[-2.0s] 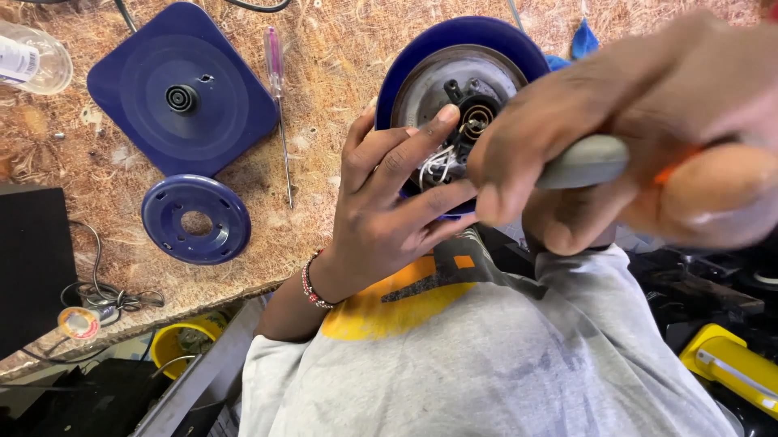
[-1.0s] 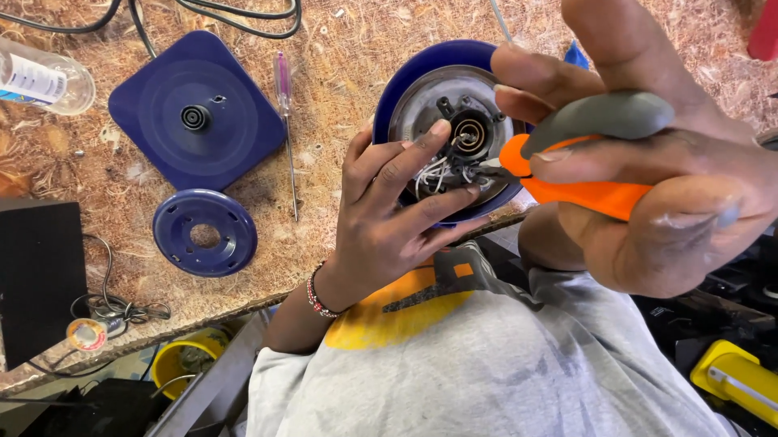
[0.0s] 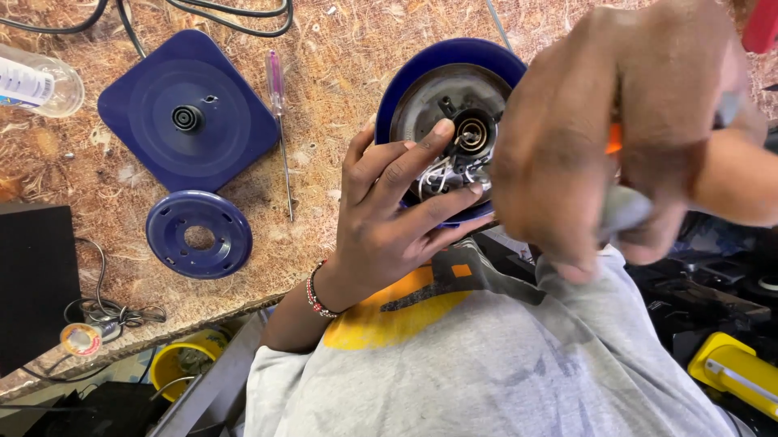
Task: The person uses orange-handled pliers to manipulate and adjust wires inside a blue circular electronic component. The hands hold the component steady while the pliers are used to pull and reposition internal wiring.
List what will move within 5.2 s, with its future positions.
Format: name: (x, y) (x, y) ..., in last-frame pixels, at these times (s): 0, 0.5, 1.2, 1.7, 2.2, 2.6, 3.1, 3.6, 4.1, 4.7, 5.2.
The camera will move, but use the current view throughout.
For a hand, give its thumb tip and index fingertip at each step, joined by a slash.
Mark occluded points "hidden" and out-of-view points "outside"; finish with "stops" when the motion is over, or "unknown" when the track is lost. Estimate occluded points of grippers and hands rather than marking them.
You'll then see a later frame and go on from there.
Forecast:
orange and grey pliers: (620, 182) (589, 165) (570, 163) (566, 196) (573, 157) (583, 164) (606, 191) (589, 188) (585, 170) (622, 243) (611, 185)
left hand: (492, 212)/(478, 188) (486, 213)/(473, 188) (485, 211)/(473, 186) (483, 209)/(473, 182) (486, 213)/(474, 189) (474, 220)/(447, 199) (490, 215)/(472, 185) stops
right hand: (761, 203)/(646, 244) (743, 216)/(581, 205) (719, 222)/(544, 191) (721, 285)/(543, 256) (740, 176)/(660, 249) (674, 209)/(564, 221) (751, 311)/(555, 226) (736, 272)/(582, 196) (694, 229)/(578, 190) (777, 246)/(646, 246) (767, 233)/(640, 225)

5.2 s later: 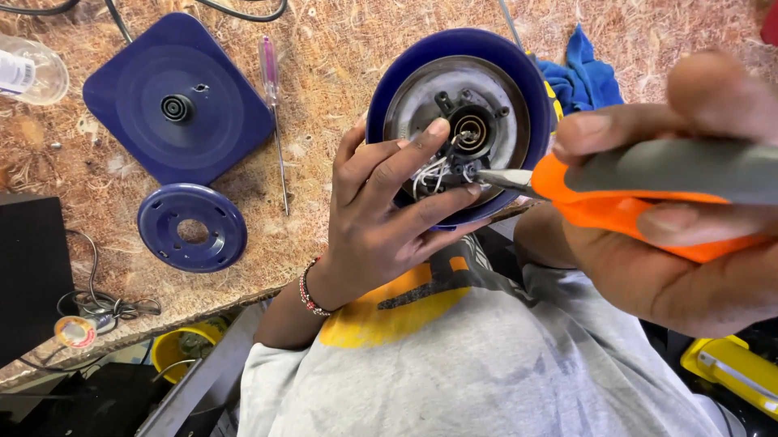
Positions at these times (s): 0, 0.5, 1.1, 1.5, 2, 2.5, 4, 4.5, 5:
orange and grey pliers: (620, 194) (614, 178) (591, 167) (613, 241) (615, 164) (592, 162) (614, 161) (602, 173) (593, 160)
right hand: outside/(649, 236) (777, 241)/(627, 191) (653, 175)/(581, 171) outside/(623, 267) outside/(622, 177) (768, 219)/(604, 195) outside/(631, 187) (775, 237)/(623, 184) (760, 202)/(611, 174)

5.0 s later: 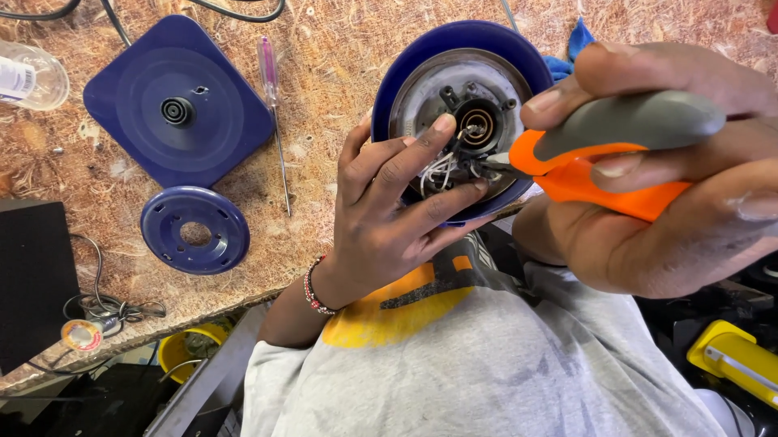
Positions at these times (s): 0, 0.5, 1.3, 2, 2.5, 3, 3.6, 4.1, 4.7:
orange and grey pliers: (596, 158) (622, 208) (581, 169) (578, 166) (706, 236) (620, 191) (581, 160) (615, 251) (611, 180)
right hand: (768, 199)/(614, 171) (744, 180)/(655, 124) (710, 211)/(570, 151) (679, 208)/(544, 134) (739, 266)/(720, 225) (763, 235)/(624, 182) (671, 170)/(581, 64) (709, 186)/(597, 202) (772, 208)/(647, 214)

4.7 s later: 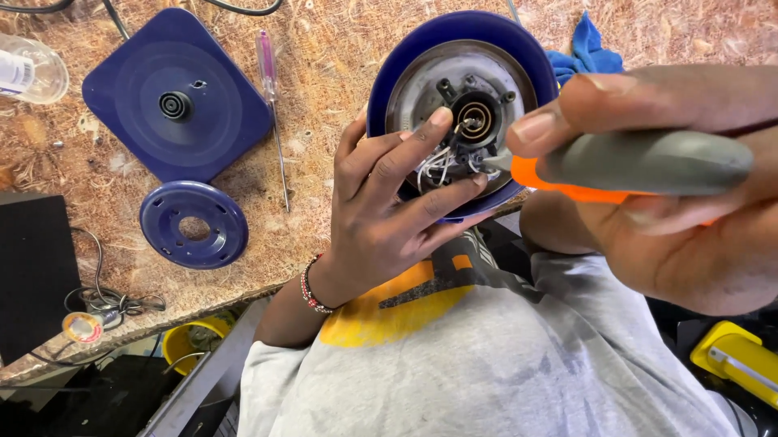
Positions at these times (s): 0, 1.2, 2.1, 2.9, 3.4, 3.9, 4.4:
orange and grey pliers: (614, 176) (663, 148) (594, 162) (619, 167) (592, 165) (608, 192) (625, 348)
right hand: outside/(651, 211) (761, 135)/(662, 164) (729, 200)/(641, 169) (742, 180)/(642, 211) (553, 202)/(630, 174) (581, 179)/(613, 189) unknown

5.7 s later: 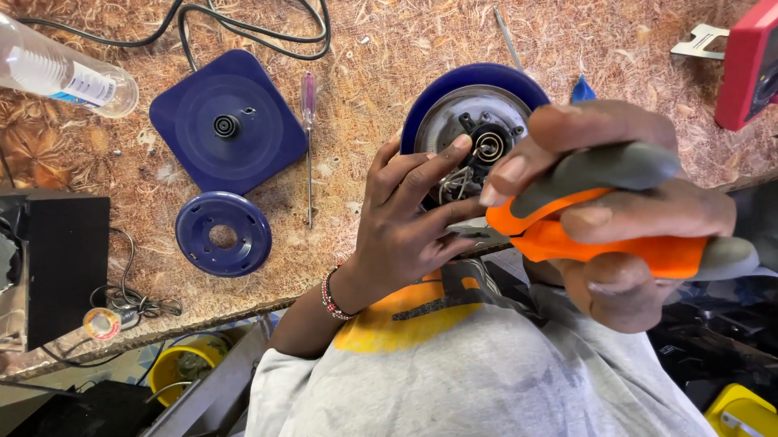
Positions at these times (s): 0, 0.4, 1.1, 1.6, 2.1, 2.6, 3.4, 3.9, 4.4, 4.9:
orange and grey pliers: (590, 216) (614, 228) (603, 166) (587, 166) (594, 149) (623, 172) (599, 165) (565, 130) (615, 159) (610, 170)
left hand: (482, 245)/(485, 203) (489, 238)/(496, 199) (503, 224)/(496, 195) stops
right hand: (636, 268)/(588, 221) (735, 272)/(583, 288) (706, 199)/(562, 179) (673, 202)/(543, 178) (686, 121)/(603, 180) (757, 212)/(596, 208) (698, 199)/(577, 182) (665, 112)/(579, 169) (716, 178)/(582, 173) (705, 194)/(582, 189)

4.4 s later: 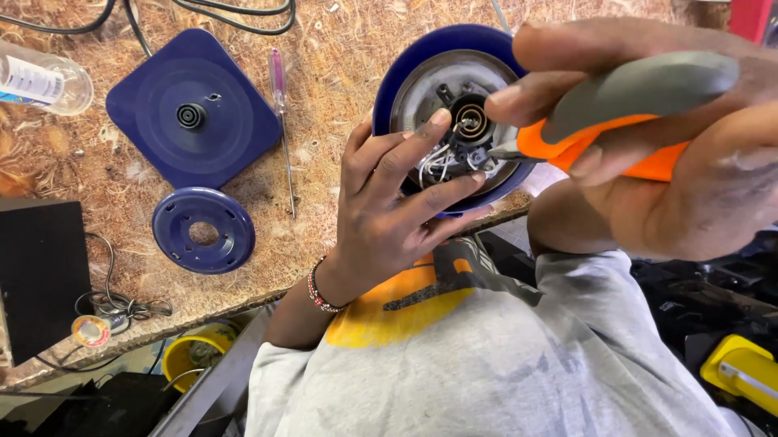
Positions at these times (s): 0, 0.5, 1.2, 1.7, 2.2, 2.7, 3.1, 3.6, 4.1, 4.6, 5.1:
orange and grey pliers: (602, 131) (596, 144) (614, 150) (597, 144) (588, 157) (678, 221) (603, 160) (585, 141) (582, 148) (585, 149) (557, 159)
right hand: (722, 152)/(567, 146) (708, 171)/(566, 165) (707, 264)/(559, 255) (712, 171)/(579, 164) (614, 155)/(533, 95) outside/(694, 171) (626, 153)/(561, 83) (705, 172)/(598, 148) (677, 129)/(569, 166) (568, 149)/(536, 90) (623, 182)/(581, 175)

